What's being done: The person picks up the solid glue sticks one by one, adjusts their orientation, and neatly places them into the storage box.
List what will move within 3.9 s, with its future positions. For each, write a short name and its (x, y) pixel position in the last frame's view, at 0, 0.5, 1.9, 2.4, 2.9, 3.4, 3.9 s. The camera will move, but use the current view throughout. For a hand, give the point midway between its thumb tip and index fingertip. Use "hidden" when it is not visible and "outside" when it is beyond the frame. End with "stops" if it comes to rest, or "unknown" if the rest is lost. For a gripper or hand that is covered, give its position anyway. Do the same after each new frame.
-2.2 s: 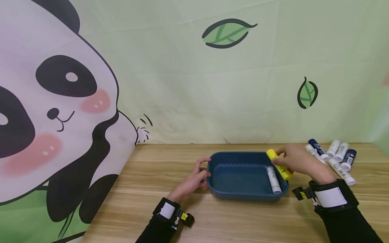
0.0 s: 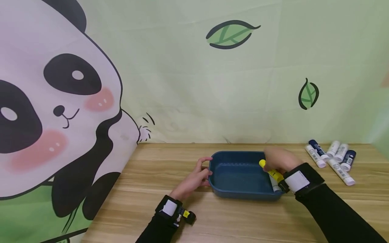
yellow glue stick: (271, 171) (270, 172) hidden (268, 179) stops

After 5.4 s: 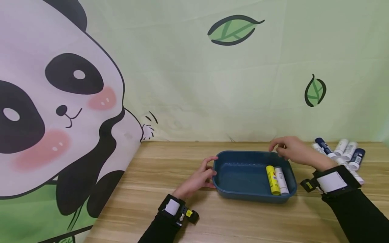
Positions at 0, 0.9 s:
right hand: (264, 148) (278, 149)

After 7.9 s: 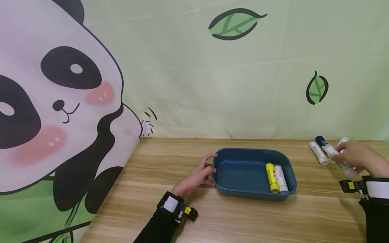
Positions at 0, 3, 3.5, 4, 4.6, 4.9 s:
white glue stick: hidden hidden (306, 158) (303, 159) (297, 160) (297, 160)

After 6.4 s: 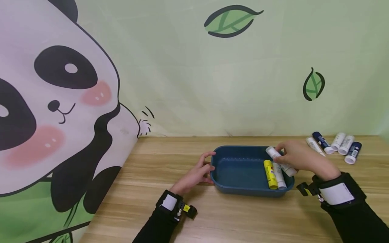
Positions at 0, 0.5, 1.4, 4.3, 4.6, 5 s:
white glue stick: (281, 161) (275, 162) (267, 166) hidden (262, 174) (262, 174)
right hand: (266, 154) (262, 158) (254, 158) unknown

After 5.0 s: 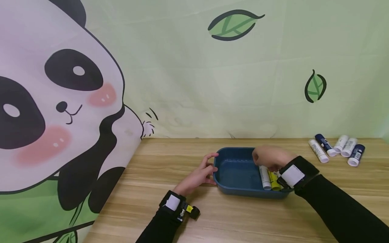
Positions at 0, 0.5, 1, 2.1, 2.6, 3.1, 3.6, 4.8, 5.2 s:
right hand: (248, 162) (251, 157) (252, 148) (273, 137) (290, 132) (298, 132) (299, 135) (300, 138) (301, 139)

